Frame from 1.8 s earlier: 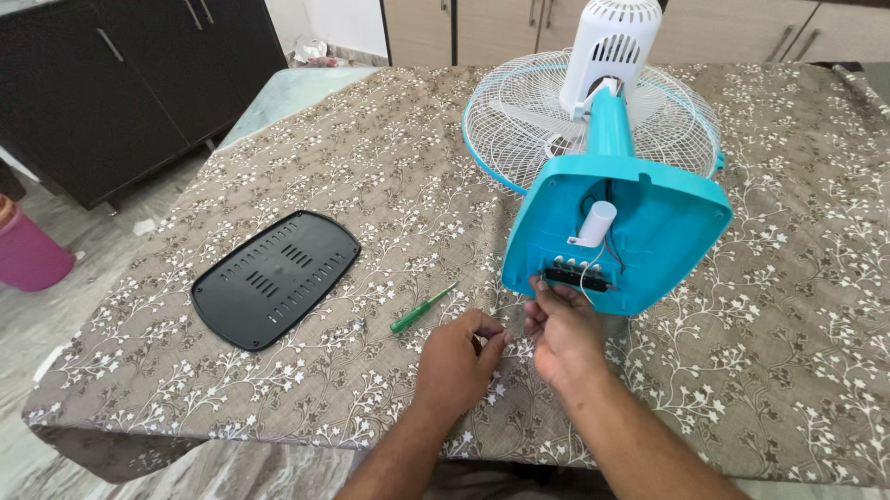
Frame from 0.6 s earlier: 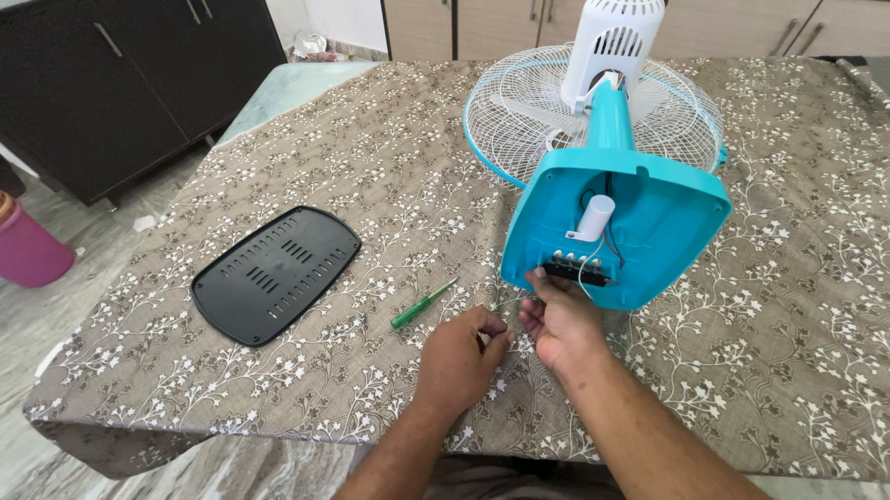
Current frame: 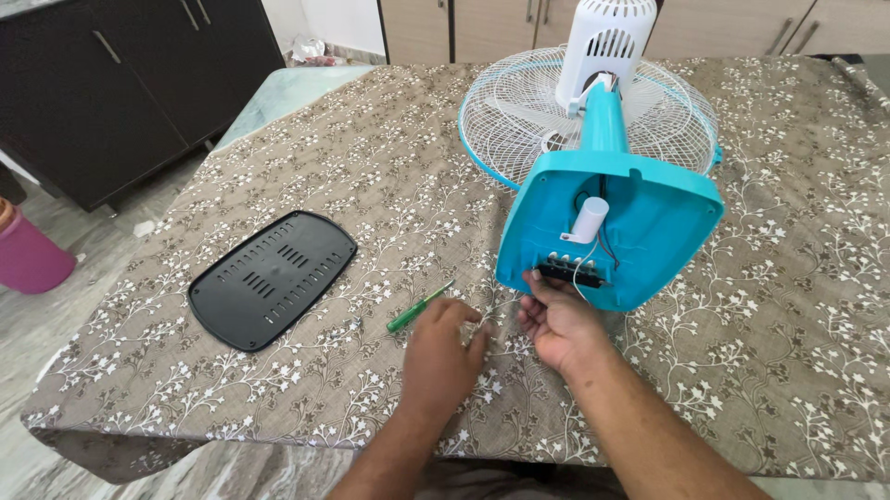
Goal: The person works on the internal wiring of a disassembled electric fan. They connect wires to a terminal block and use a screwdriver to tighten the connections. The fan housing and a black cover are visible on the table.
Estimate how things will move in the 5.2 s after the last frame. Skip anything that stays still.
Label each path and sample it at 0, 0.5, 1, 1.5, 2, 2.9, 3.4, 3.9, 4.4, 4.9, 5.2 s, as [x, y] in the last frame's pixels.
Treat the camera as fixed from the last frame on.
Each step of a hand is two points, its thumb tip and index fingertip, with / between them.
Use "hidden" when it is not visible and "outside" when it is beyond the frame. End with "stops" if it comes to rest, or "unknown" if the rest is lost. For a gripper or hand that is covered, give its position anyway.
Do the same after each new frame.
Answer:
green-handled screwdriver: [417, 310] [442, 311] [512, 349] [513, 359] [509, 360] [514, 363] [514, 362] [527, 369] [537, 372] [536, 327] [533, 330]
left hand: [486, 330]/[475, 320] [445, 319]/[441, 306] [519, 362]/[503, 348] [481, 329]/[478, 326] [502, 302]/[499, 296] [517, 298]/[534, 277] [519, 300]/[533, 278] [518, 301]/[531, 276] [517, 298]/[528, 272] stops
right hand: [534, 275]/[535, 274] [535, 274]/[535, 274] [537, 275]/[537, 275] [535, 274]/[536, 275] [535, 275]/[537, 279] [541, 278]/[547, 286] [541, 276]/[547, 286] [550, 287]/[554, 294] [523, 375]/[557, 384] [540, 318]/[525, 325] [538, 319]/[522, 323]

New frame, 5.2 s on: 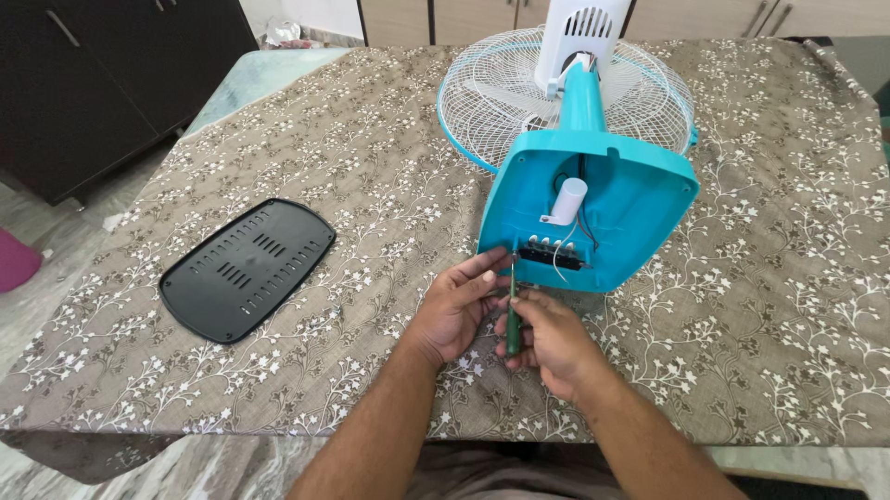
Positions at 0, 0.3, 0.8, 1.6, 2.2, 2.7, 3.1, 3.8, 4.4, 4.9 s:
right hand: [518, 301]/[502, 305] [518, 300]/[499, 306] [523, 301]/[505, 304] [527, 290]/[507, 301] [518, 291]/[506, 302] [521, 292]/[510, 301] [532, 288]/[510, 301] stops

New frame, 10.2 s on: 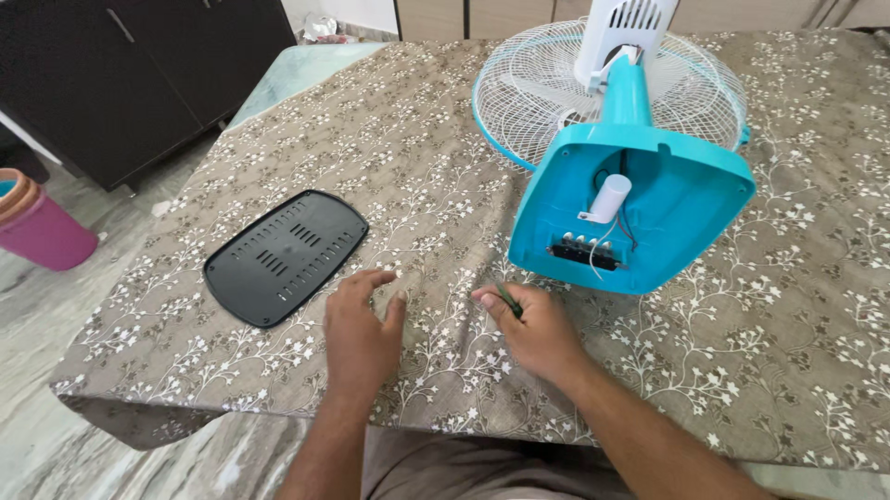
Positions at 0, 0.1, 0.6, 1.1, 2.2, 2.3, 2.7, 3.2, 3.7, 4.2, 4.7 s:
green-handled screwdriver: [508, 299] [494, 301] [465, 296] [500, 306] [679, 296] [678, 295] [680, 293] [672, 291] [665, 287] stops
left hand: [400, 298]/[390, 279] [371, 304]/[358, 287] [357, 314]/[345, 299] [353, 311]/[337, 294] [624, 282]/[637, 282] [615, 282]/[630, 280] [616, 282]/[628, 272] [608, 279]/[622, 270] stops
right hand: [483, 300]/[476, 297] [475, 307]/[478, 297] [450, 305]/[453, 291] [486, 315]/[493, 313] [651, 297]/[650, 289] [649, 297]/[648, 293] [650, 293]/[650, 286] [649, 291]/[649, 288] [646, 284]/[644, 278] [646, 284]/[651, 281] [647, 286]/[662, 282]

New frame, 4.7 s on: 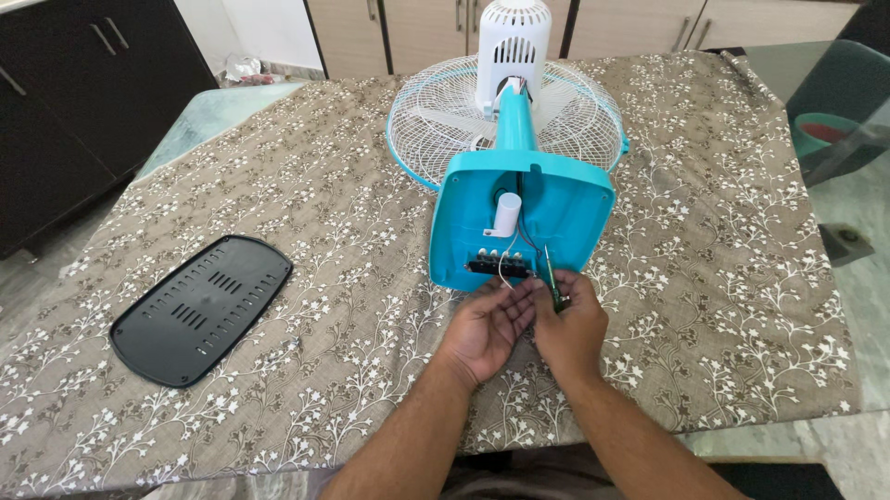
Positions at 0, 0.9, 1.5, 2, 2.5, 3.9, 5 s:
green-handled screwdriver: [553, 285] [545, 302] [544, 304] [542, 318] [540, 319] [540, 307] [542, 303]
right hand: [541, 283]/[555, 277] [547, 313]/[538, 319] [535, 310]/[541, 314] [544, 301]/[532, 312] [541, 301]/[531, 313] [539, 302]/[532, 311] [538, 305]/[538, 317]

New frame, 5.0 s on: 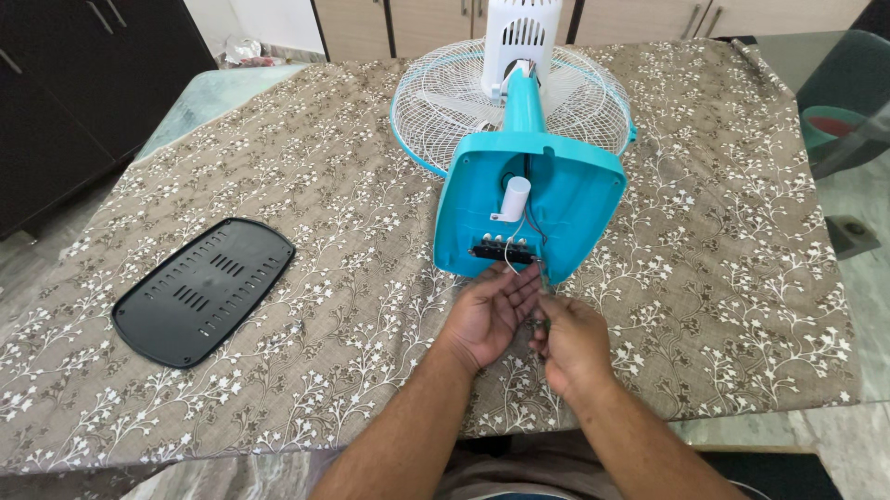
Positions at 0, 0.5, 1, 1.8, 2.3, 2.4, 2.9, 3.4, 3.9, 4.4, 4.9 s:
green-handled screwdriver: [547, 293] [547, 293] [546, 298] [546, 302] [544, 290] [543, 290] [548, 307] [516, 316] [364, 297] [326, 305] [319, 308]
left hand: [508, 269]/[522, 257] [508, 268]/[521, 257] [508, 267]/[523, 257] [510, 269]/[522, 256] [509, 270]/[523, 258] [509, 270]/[522, 258] [512, 269]/[522, 274] [512, 284]/[535, 296] [380, 296]/[393, 311] [336, 324]/[311, 278] [429, 316]/[418, 284]
right hand: [542, 295]/[543, 307] [543, 295]/[540, 305] [544, 295]/[539, 306] [556, 290]/[541, 303] [542, 293]/[537, 306] [543, 295]/[536, 303] [557, 286]/[543, 301] [509, 325]/[514, 286] [458, 350]/[468, 328] [460, 353]/[470, 332] [534, 271]/[557, 251]

